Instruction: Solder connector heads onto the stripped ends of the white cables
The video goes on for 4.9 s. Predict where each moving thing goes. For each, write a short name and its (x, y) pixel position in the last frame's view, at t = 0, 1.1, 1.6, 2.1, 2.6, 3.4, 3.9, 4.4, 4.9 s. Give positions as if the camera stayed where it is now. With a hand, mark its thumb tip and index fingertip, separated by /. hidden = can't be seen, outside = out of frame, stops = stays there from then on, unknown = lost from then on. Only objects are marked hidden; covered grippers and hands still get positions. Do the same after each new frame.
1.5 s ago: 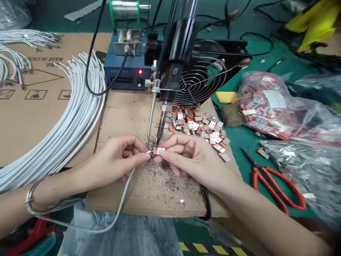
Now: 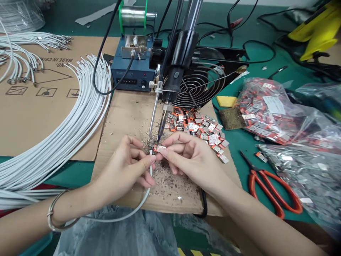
white cable: (141, 205) (153, 171) (151, 160) (149, 153) (149, 153) (158, 175) (153, 179) (152, 185) (117, 218)
orange and silver USB connector: (160, 149) (166, 167) (163, 157) (161, 146) (161, 147) (171, 172) (168, 175) (166, 183) (161, 172)
left hand: (159, 155)/(141, 149) (140, 178)/(146, 180) (129, 166)/(147, 158) (138, 161)/(143, 158) (139, 160)/(144, 157) (140, 175)/(149, 171) (140, 183)/(153, 179) (152, 192)/(151, 188) (148, 175)/(153, 181)
right hand: (156, 149)/(163, 148) (162, 170)/(169, 168) (159, 160)/(165, 158) (157, 148)/(161, 148) (158, 150)/(160, 148) (160, 176)/(172, 174) (166, 179)/(172, 179) (163, 186)/(169, 187) (159, 174)/(165, 173)

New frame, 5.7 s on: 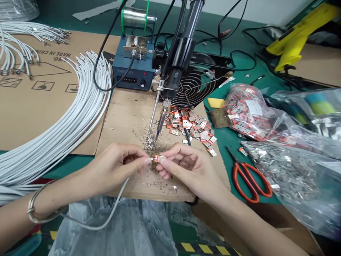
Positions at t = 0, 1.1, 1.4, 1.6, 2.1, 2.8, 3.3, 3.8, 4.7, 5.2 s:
white cable: (117, 203) (118, 182) stops
orange and silver USB connector: (159, 159) (159, 140) stops
left hand: (149, 159)/(148, 171) (152, 144)/(145, 152) (153, 142)/(145, 151) (153, 142)/(146, 152) (154, 142)/(148, 151) (153, 142)/(147, 151) (152, 143)/(149, 151) stops
right hand: (157, 161)/(161, 160) (158, 140)/(162, 141) (159, 141)/(162, 141) (159, 141)/(162, 141) (160, 142)/(163, 141) (158, 140)/(161, 141) (158, 141)/(160, 142) (159, 141)/(162, 141) (158, 141)/(161, 140) (161, 140)/(162, 142)

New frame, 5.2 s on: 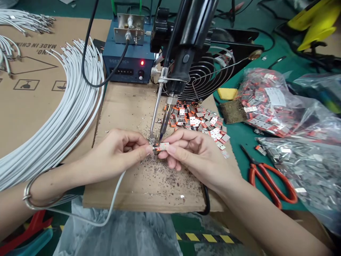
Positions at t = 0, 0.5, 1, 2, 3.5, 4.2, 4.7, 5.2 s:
white cable: (114, 199) (114, 200) (114, 202) (115, 202) (115, 203) (116, 202) (116, 204) (111, 241)
orange and silver USB connector: (163, 146) (163, 146) (161, 147) (163, 147) (162, 148) (163, 149) (161, 148) (170, 180)
left hand: (154, 150)/(150, 162) (155, 150)/(150, 162) (152, 149)/(149, 160) (153, 148)/(150, 162) (152, 148)/(151, 162) (152, 149)/(152, 162) (151, 150)/(149, 162) (154, 180)/(153, 189)
right hand: (164, 146)/(166, 147) (163, 145)/(165, 144) (160, 148)/(162, 146) (162, 148)/(164, 147) (162, 149)/(164, 147) (163, 150)/(166, 149) (160, 152)/(165, 149) (171, 182)/(169, 181)

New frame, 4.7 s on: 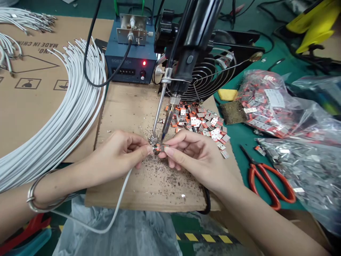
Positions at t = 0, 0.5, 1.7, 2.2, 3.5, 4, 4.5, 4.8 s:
white cable: (119, 203) (114, 239) outside outside hidden hidden hidden hidden
orange and silver USB connector: (163, 148) (172, 179) outside outside hidden hidden hidden hidden
white cable: hidden hidden hidden hidden hidden (12, 130) hidden outside
left hand: (153, 150)/(151, 162) (157, 179)/(155, 188) outside unknown
right hand: (162, 151)/(167, 149) (173, 181)/(172, 180) outside unknown

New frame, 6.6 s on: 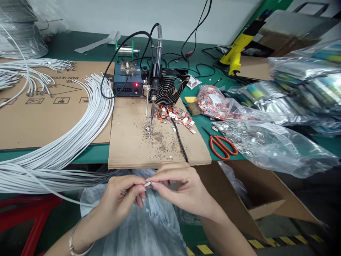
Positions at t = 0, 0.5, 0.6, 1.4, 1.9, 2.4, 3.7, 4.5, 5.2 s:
white cable: (147, 185) (146, 180) (146, 179) (148, 188) (143, 181) (144, 177) (124, 211) (139, 182) (143, 183)
left hand: (143, 185)/(147, 195) (142, 181)/(146, 189) (143, 181)/(146, 190) (148, 184)/(146, 200) (146, 182)/(146, 186) (149, 182)/(144, 186) (143, 196)/(142, 211) (137, 184)/(142, 188) (150, 186)/(143, 195)
right hand: (152, 182)/(143, 184) (151, 180)/(142, 180) (150, 179)/(142, 177) (153, 188)/(148, 191) (153, 183)/(154, 183) (144, 192)/(144, 174) (142, 197)/(149, 205) (139, 180)/(139, 183) (146, 179)/(145, 187)

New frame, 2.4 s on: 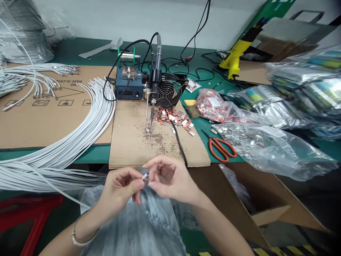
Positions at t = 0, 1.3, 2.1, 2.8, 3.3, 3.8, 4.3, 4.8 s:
white cable: (144, 176) (124, 208) (139, 181) (143, 181) (134, 183) (133, 181) (133, 184) (134, 184)
orange-handled scissors: (220, 146) (220, 146) (220, 146) (220, 146) (217, 147) (177, 211) (160, 205) (159, 204)
left hand: (149, 180)/(144, 185) (143, 194)/(142, 209) (137, 183)/(142, 187) (149, 185)/(142, 194) (133, 184)/(140, 177) (133, 184)/(140, 173) (132, 185)/(141, 177) (133, 185)/(144, 177)
right hand: (143, 190)/(144, 174) (141, 194)/(148, 202) (139, 179)/(139, 182) (146, 178)/(145, 185) (219, 152)/(224, 152) (174, 211)/(171, 190) (160, 206)/(154, 191) (162, 206)/(155, 190)

